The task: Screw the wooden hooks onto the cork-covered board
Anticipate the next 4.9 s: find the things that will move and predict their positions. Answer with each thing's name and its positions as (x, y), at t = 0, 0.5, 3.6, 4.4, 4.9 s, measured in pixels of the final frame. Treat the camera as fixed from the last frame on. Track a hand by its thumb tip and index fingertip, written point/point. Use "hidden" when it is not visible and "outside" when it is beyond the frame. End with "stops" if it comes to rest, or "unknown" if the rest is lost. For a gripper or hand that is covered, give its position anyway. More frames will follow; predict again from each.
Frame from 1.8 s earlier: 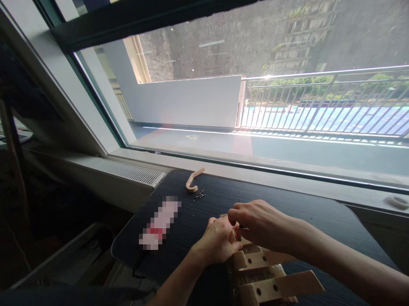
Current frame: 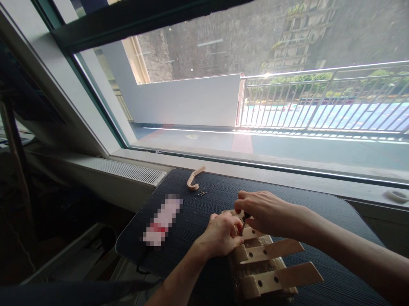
left hand: (243, 240)/(242, 235) (243, 241)/(242, 236) (242, 232)/(247, 228) (239, 239)/(246, 231) (240, 240)/(246, 232)

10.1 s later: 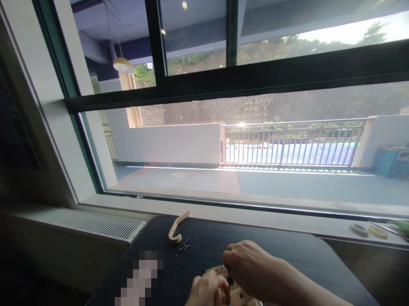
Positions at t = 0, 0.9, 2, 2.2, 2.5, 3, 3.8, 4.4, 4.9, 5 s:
small black screwdriver: (230, 278) (228, 271) hidden hidden (221, 286) (225, 281) (227, 281) stops
left hand: outside/(229, 299) outside/(228, 299) outside/(225, 305) outside outside/(225, 304) outside/(227, 301) outside/(227, 297) stops
right hand: (235, 269)/(234, 275) (232, 276)/(236, 281) (228, 287)/(231, 296) (227, 281)/(228, 282) (229, 284)/(227, 294) (229, 283)/(226, 282) (236, 278)/(236, 290) (235, 278)/(236, 291) (232, 284)/(230, 286) (234, 280)/(233, 287)

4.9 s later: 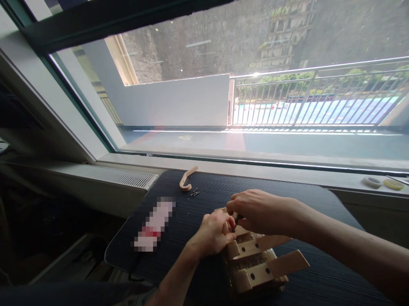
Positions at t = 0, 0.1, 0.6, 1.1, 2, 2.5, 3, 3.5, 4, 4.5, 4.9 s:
small black screwdriver: (237, 218) (236, 218) (234, 213) (232, 211) (235, 215) (234, 212) (235, 210) (234, 213) (235, 213) (236, 213) (234, 211)
right hand: (240, 221)/(238, 223) (242, 219)/(241, 223) (238, 217)/(233, 217) (235, 212)/(237, 214) (241, 216)/(239, 219) (238, 215)/(235, 216) (236, 212)/(237, 212) (236, 210)/(238, 215) (241, 213)/(241, 217) (241, 213)/(241, 217) (234, 212)/(240, 216)

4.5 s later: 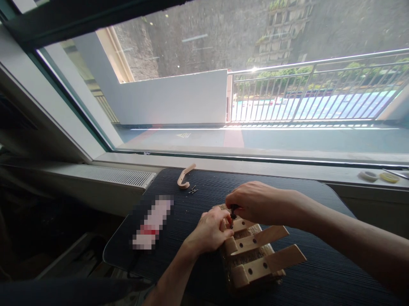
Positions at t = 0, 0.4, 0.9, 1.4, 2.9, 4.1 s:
small black screwdriver: (233, 210) (230, 208) (232, 208) (232, 210) (235, 207) (234, 199)
left hand: (231, 233)/(233, 224) (232, 233)/(233, 224) (232, 233)/(233, 225) (231, 233)/(233, 225) (231, 233)/(233, 225) (230, 232)/(230, 212)
right hand: (238, 210)/(238, 214) (231, 209)/(237, 212) (235, 210)/(238, 213) (237, 210)/(240, 215) (235, 210)/(239, 213) (232, 193)/(234, 197)

